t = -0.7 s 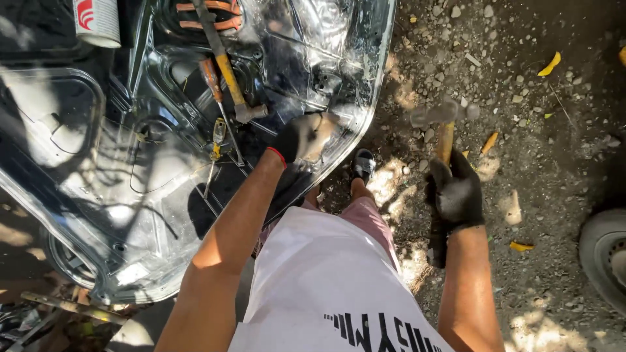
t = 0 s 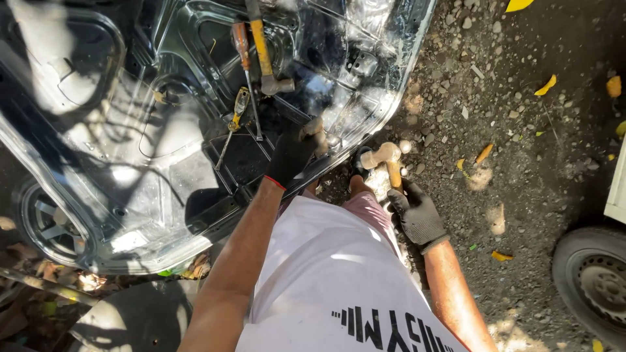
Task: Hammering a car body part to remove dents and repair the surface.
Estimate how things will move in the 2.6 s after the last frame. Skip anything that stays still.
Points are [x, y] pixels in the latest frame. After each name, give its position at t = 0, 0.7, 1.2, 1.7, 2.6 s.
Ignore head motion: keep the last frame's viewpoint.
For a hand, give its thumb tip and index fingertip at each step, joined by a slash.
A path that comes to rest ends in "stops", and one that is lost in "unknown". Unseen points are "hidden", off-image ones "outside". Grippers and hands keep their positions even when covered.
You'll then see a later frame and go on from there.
ball-peen hammer with wooden handle: [395, 178] [388, 189] [423, 213] [381, 247] [374, 256]
small metal dolly block: [314, 130] [327, 176] [319, 193] [305, 150] [294, 158]
left hand: [319, 136]/[315, 131] [322, 180]/[322, 164] [330, 193]/[329, 187] [299, 139]/[298, 141] [307, 170]/[306, 174]
right hand: [391, 190]/[394, 181] [387, 207]/[387, 198] [418, 232]/[413, 225] [380, 252]/[369, 259] [372, 261]/[359, 265]

